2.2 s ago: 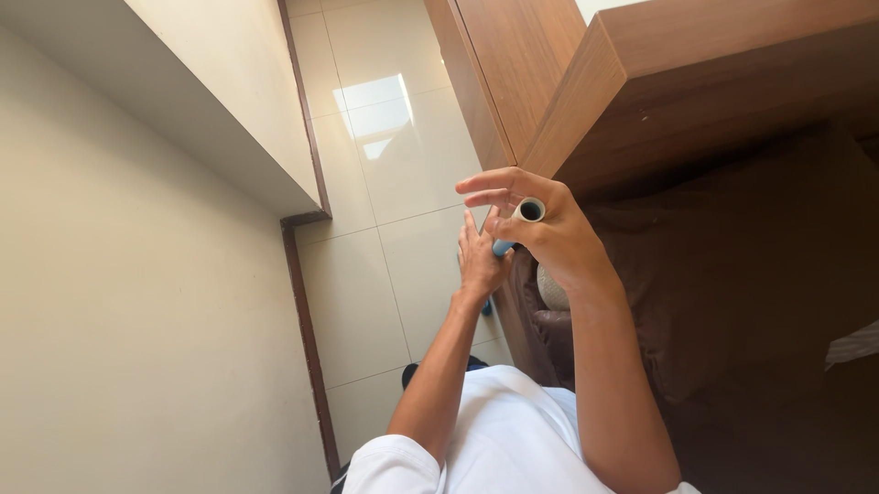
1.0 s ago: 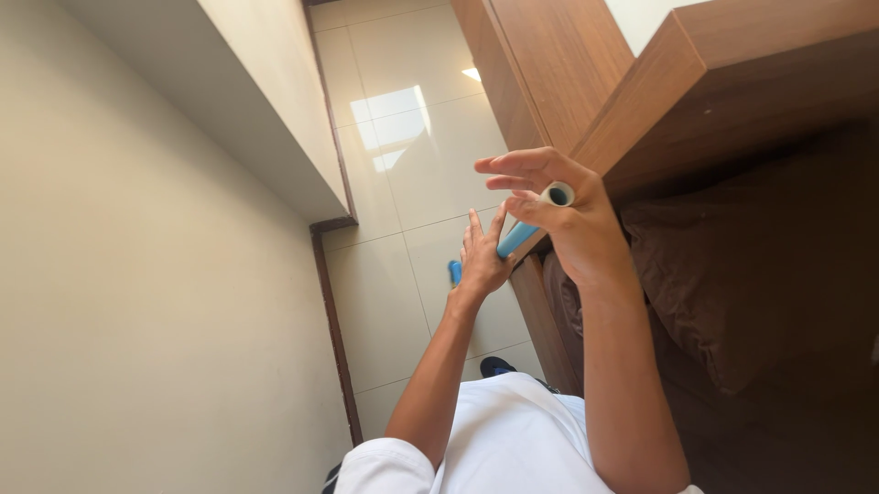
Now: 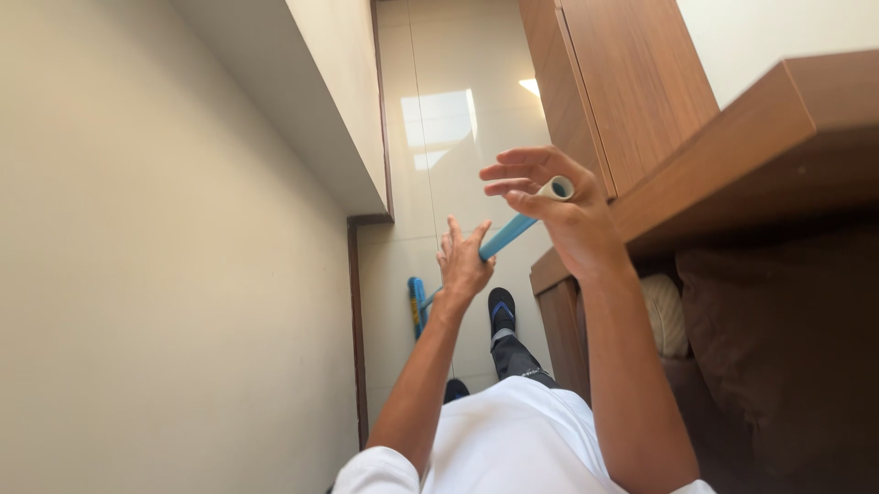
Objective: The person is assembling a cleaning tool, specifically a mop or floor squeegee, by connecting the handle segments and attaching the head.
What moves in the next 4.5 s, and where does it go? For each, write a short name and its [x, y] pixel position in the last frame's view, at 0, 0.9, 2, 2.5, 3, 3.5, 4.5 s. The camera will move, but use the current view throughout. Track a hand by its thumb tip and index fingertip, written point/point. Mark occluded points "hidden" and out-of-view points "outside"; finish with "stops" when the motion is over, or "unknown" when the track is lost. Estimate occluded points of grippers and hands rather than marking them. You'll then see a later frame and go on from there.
blue long-handled broom: [494, 246] [476, 110] [400, 155] [380, 210] [375, 279] [389, 365] [399, 403]
left hand: [494, 261]/[488, 221] [480, 148]/[475, 122] [402, 182]/[387, 165] [388, 229]/[368, 214] [380, 265]/[345, 272] [398, 359]/[373, 336] [401, 380]/[381, 354]
right hand: [509, 200]/[504, 163] [461, 37]/[443, 13] [374, 93]/[340, 72] [350, 157]/[306, 145] [335, 285]/[292, 296] [366, 376]/[334, 386] [368, 448]/[343, 462]

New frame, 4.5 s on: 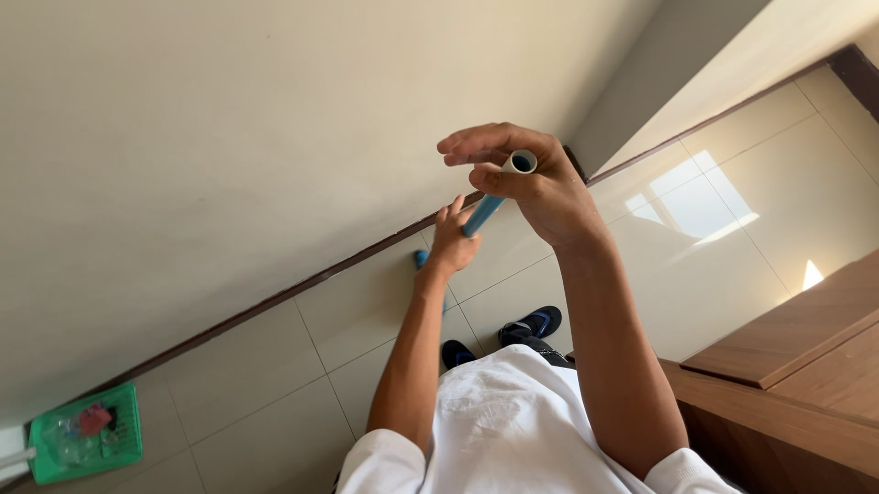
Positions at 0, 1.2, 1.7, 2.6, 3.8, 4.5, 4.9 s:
blue long-handled broom: [475, 222] [640, 94] [687, 51] [638, 53] [452, 179] [467, 186] [404, 223]
left hand: [473, 232]/[489, 205] [632, 117]/[622, 95] [671, 72]/[659, 77] [607, 99]/[601, 69] [444, 199]/[445, 179] [473, 195]/[473, 179] [413, 236]/[429, 210]
right hand: [474, 179]/[462, 160] [683, 2]/outside outside outside [461, 119]/[439, 95] [441, 144]/[409, 119] [376, 187]/[346, 167]

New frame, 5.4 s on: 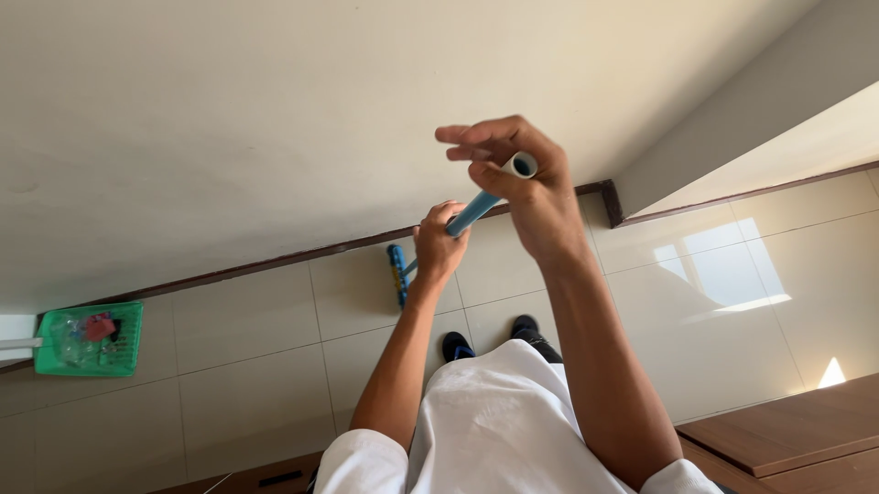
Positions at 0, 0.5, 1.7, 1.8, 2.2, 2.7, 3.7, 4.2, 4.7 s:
blue long-handled broom: [460, 222] [582, 202] [379, 249] [355, 257] [275, 282] [305, 266] [267, 282] [323, 278] [273, 287]
left hand: [467, 221]/[465, 209] [572, 205]/[569, 183] [395, 253]/[388, 215] [378, 259]/[368, 220] [310, 277]/[307, 246] [352, 258]/[354, 229] [307, 277]/[312, 252] [372, 270]/[377, 238] [321, 282]/[325, 253]
right hand: [481, 172]/[465, 144] [596, 148]/[593, 78] [335, 225]/[293, 177] [303, 236]/[260, 188] [199, 272]/[161, 235] [225, 248]/[185, 192] [206, 269]/[170, 242] [216, 268]/[183, 226] [175, 283]/[140, 244]

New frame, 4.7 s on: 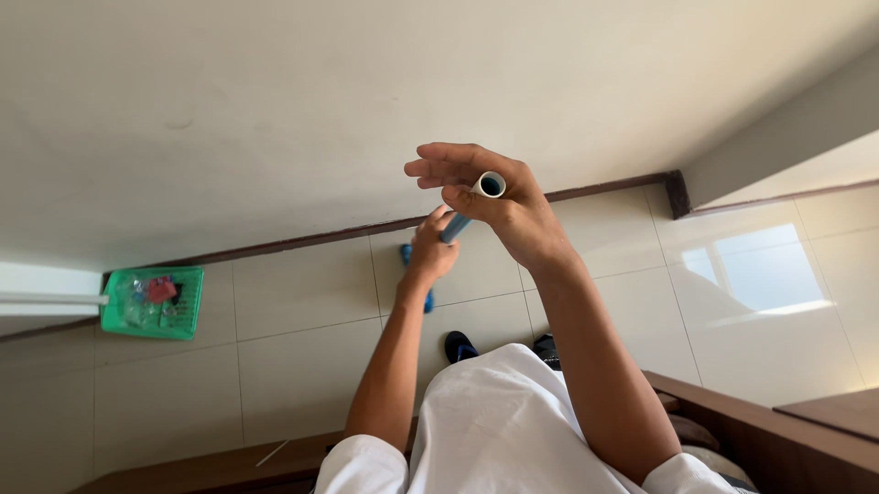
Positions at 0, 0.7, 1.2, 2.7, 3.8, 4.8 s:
blue long-handled broom: [450, 231] [508, 209] [592, 159] [380, 200] [286, 245] [309, 246]
left hand: [452, 240]/[457, 211] [506, 213]/[512, 200] [589, 183]/[578, 167] [410, 198]/[402, 204] [331, 232]/[331, 239] [353, 226]/[351, 239]
right hand: [451, 195]/[425, 153] [552, 134]/[543, 87] [603, 101]/[586, 58] [321, 167]/[283, 142] [236, 266]/[176, 269] [253, 279]/[200, 278]

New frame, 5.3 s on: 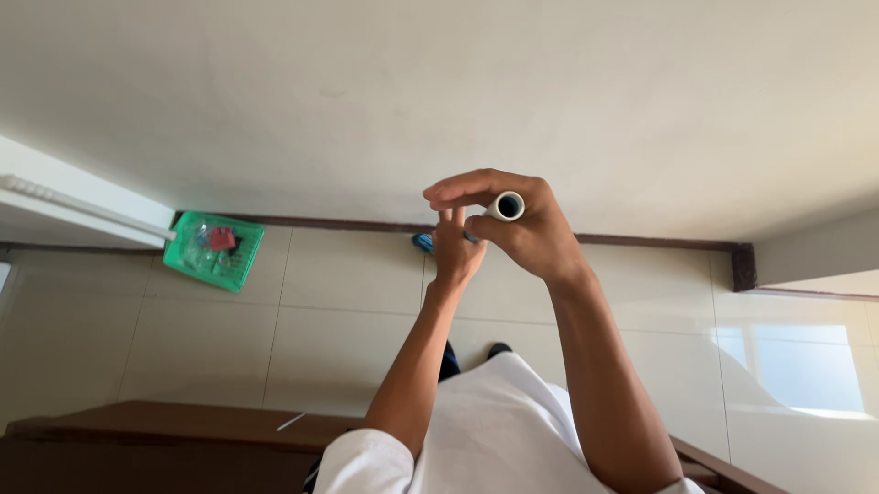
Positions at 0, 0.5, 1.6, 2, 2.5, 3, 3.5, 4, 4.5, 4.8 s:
blue long-handled broom: [474, 236] [602, 240] [346, 228] [310, 229] [311, 239] [279, 233] [328, 235] [275, 239] [350, 239] [466, 264]
left hand: [484, 222]/[466, 188] [602, 244]/[581, 192] [381, 238]/[369, 193] [349, 237]/[347, 196] [365, 242]/[369, 223] [321, 243]/[318, 209] [380, 239]/[378, 225] [309, 248]/[322, 233] [394, 240]/[398, 231] [488, 264]/[496, 250]
right hand: [481, 232]/[443, 199] [624, 174]/[620, 149] [273, 168]/[262, 157] [245, 175]/[230, 165] [227, 191]/[197, 178] [218, 199]/[186, 185] [247, 176]/[221, 160] [221, 201]/[195, 191] [299, 181]/[290, 158] [442, 222]/[436, 183]

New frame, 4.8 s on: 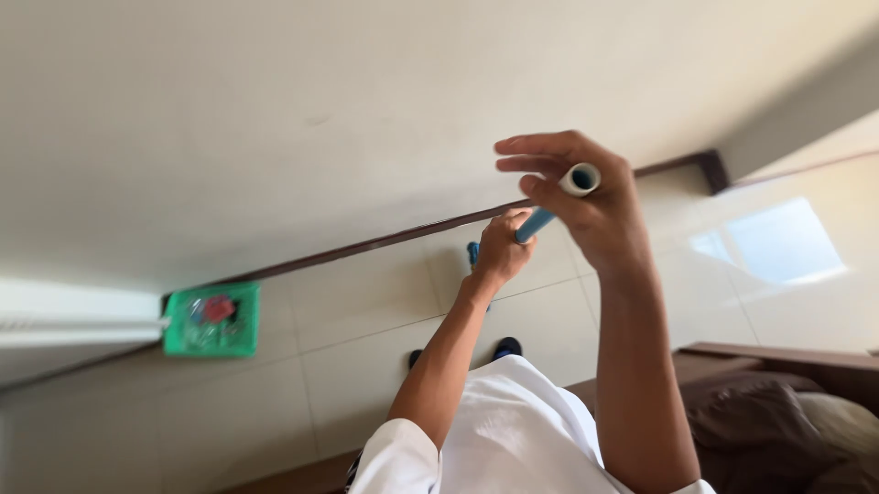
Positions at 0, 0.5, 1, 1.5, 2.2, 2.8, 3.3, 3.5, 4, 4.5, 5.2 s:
blue long-handled broom: [527, 231] [580, 232] [536, 236] [510, 257] [293, 290] [183, 332] [154, 374] [173, 350] [165, 281] [202, 291] [204, 283]
left hand: [529, 231]/[530, 215] [569, 239]/[575, 225] [519, 244]/[525, 235] [528, 239]/[525, 236] [322, 292]/[343, 279] [238, 321]/[243, 293] [207, 362]/[195, 339] [226, 335]/[213, 320] [218, 275]/[201, 250] [250, 287]/[231, 275] [253, 282]/[228, 264]
right hand: [530, 186]/[518, 150] [598, 185]/[589, 151] [571, 188]/[566, 171] [483, 221]/[460, 196] [234, 273]/[204, 256] [85, 324]/[33, 303] [68, 364]/[27, 358] [75, 344]/[29, 336] [49, 254]/outside [99, 261]/[51, 253] [106, 268]/[46, 266]

